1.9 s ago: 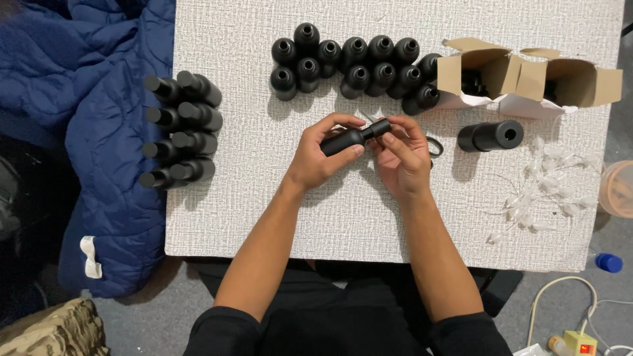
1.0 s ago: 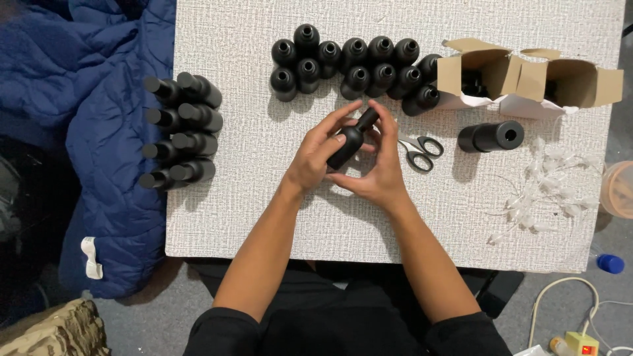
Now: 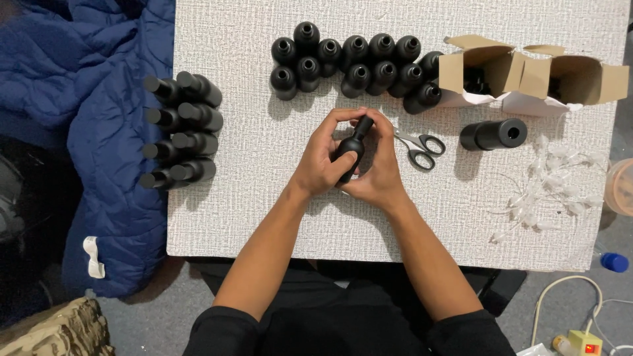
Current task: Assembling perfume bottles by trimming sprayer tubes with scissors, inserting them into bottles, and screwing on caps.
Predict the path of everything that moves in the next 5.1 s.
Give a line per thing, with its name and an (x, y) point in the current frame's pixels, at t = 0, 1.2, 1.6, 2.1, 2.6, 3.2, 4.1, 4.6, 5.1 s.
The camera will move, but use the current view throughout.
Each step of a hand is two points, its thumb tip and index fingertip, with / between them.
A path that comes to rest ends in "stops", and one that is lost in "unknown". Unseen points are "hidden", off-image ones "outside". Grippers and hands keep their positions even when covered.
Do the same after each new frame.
black perfume bottle with cap: (350, 150) (347, 148) (350, 150) (350, 149) (350, 149) (351, 148) (352, 142) (346, 137) (352, 137)
left hand: (354, 154)/(367, 111) (358, 151)/(366, 108) (361, 156)/(370, 110) (362, 156)/(368, 117) (361, 155)/(367, 121) (362, 153)/(367, 123) (355, 131)/(359, 115) (347, 124)/(361, 124) (361, 132)/(359, 123)
right hand: (327, 170)/(366, 113) (330, 173)/(364, 109) (334, 169)/(362, 115) (336, 169)/(361, 117) (334, 171)/(357, 121) (334, 171)/(359, 121) (334, 169)/(374, 103) (337, 163)/(359, 110) (351, 151)/(376, 103)

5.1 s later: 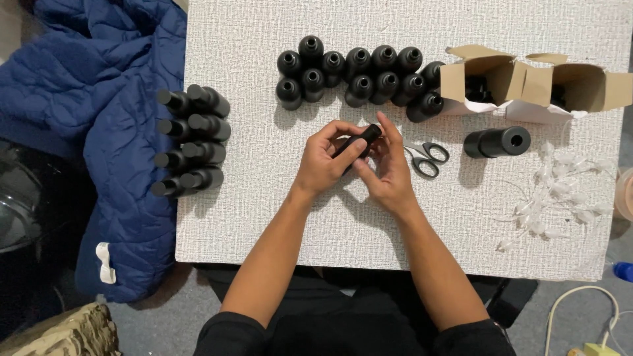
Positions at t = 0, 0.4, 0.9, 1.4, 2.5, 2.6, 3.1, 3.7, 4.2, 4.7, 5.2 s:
black perfume bottle with cap: (355, 147) (360, 153) (353, 140) (349, 143) (355, 147) (355, 148) (353, 147) (366, 152) (365, 155) (363, 157) (356, 156)
left hand: (363, 142)/(361, 134) (361, 143)/(364, 132) (358, 145)/(351, 123) (365, 150)/(349, 131) (375, 162)/(360, 141) (378, 163)/(363, 140) (370, 149)/(362, 135) (376, 163)/(373, 137) (375, 167)/(371, 142) (373, 163)/(365, 137) (356, 143)/(359, 110)
right hand: (354, 161)/(378, 114) (381, 148)/(366, 124) (389, 143)/(379, 131) (382, 143)/(373, 137) (394, 140)/(374, 152) (395, 139)/(375, 154) (387, 142)/(372, 153) (400, 142)/(382, 131) (394, 144)/(375, 141) (395, 142)/(382, 127) (334, 180)/(372, 114)

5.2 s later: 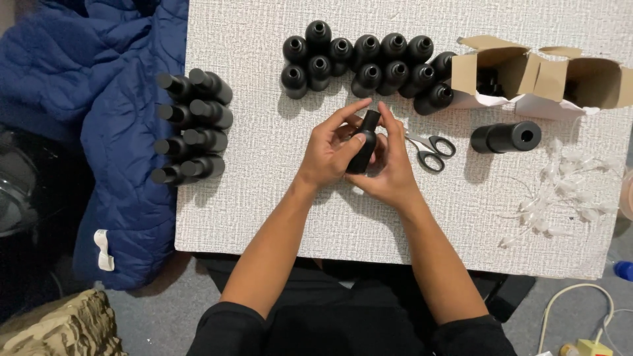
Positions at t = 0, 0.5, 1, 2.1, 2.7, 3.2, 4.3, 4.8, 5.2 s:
black perfume bottle with cap: (363, 146) (360, 157) (356, 151) (350, 141) (236, 36) (180, 36) (188, 56) stops
uncapped black perfume bottle: (294, 81) (294, 81) (294, 81) (294, 81) (294, 81) (294, 81) (294, 74) (318, 114) (363, 140)
left hand: (364, 133)/(368, 99) (359, 143)/(370, 107) (355, 131)/(366, 105) (341, 121)/(341, 120) (308, 95)/(328, 91) (327, 98)/(335, 88) (290, 118)/(277, 122) (299, 129)/(291, 121) (359, 152)/(368, 126)
right hand: (339, 172)/(381, 103) (342, 177)/(369, 120) (339, 173)/(364, 112) (341, 161)/(358, 119) (228, 70)/(212, 13) (199, 49)/(149, 20) (298, 86)/(285, 62) (328, 125)/(310, 101) (365, 154)/(374, 128)

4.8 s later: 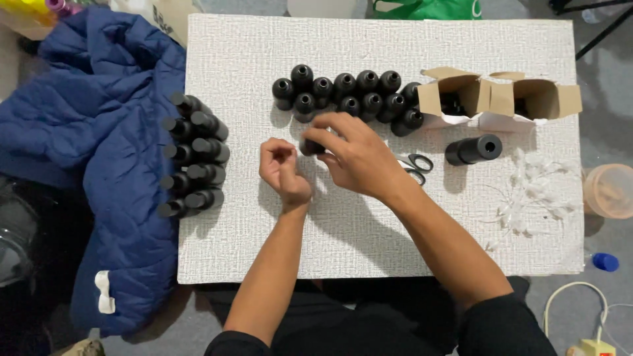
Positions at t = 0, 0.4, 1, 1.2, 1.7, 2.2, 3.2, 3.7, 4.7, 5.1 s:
uncapped black perfume bottle: (313, 144) (354, 163) (353, 156) (350, 154) (341, 147) (341, 149) (342, 148) (337, 141) stops
clear sprayer pump with tube: hidden hidden hidden hidden hidden (533, 184) (499, 188) (353, 166) (352, 175) (355, 178)
left hand: (299, 157)/(292, 151) (352, 172)/(357, 149) (362, 162)/(357, 151) (360, 157)/(355, 148) (348, 152)/(343, 141) (346, 153)/(342, 142) (346, 157)/(345, 138) (342, 162)/(345, 161) (355, 164)/(352, 156) (361, 167)/(363, 159)
right hand: (323, 152)/(308, 133) (357, 173)/(362, 150) (400, 155)/(405, 145) (424, 167)/(423, 163) (529, 197)/(533, 191) (536, 188)/(543, 189) (514, 170)/(521, 166) (370, 166)/(364, 166) (364, 155)/(368, 153) (369, 158)/(382, 143)

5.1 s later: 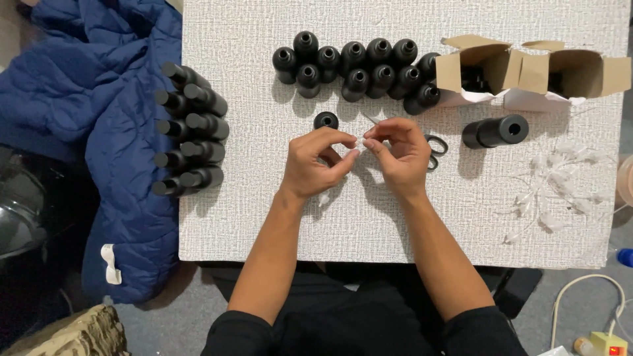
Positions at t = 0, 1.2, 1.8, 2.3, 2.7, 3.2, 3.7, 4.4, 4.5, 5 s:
black-handled scissors: (429, 149) (429, 149) (410, 140) (409, 142) (394, 161) (354, 166) stops
clear sprayer pump with tube: (346, 161) (361, 153) (343, 173) (342, 171) (343, 171) (330, 184) stops
left hand: (353, 150)/(354, 141) (365, 144)/(363, 136) (360, 138)/(364, 136) (358, 136)/(360, 139) (355, 138)/(359, 136) stops
right hand: (363, 139)/(379, 124) (362, 142)/(372, 136) (427, 141)/(427, 135) (428, 159)/(430, 150) (390, 174)/(392, 159) (349, 184)/(361, 179) stops

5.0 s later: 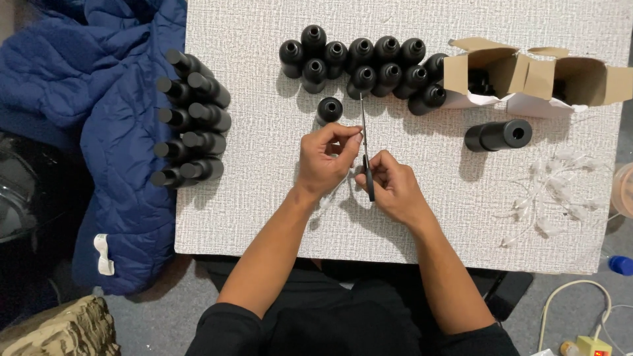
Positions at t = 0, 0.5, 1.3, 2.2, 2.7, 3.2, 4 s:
uncapped black perfume bottle: (329, 111) (329, 111) (329, 111) (329, 111) (329, 111) (329, 119) (354, 138)
black-handled scissors: (366, 158) (366, 156) (379, 153) (400, 141) stops
clear sprayer pump with tube: (336, 184) (335, 183) (342, 181) (356, 170) (400, 129) (426, 122) (381, 134)
left hand: (359, 134)/(361, 130) (359, 133)/(361, 129) (364, 131)/(365, 126) (361, 130)/(363, 128) (328, 123)/(309, 101) (343, 120)/(331, 92) (357, 131)/(361, 111)
right hand: (354, 177)/(366, 175) (355, 175)/(368, 179) (376, 169)/(386, 162) (385, 171)/(388, 158) (400, 127)/(406, 125) (424, 121)/(434, 109) (378, 137)/(391, 120)

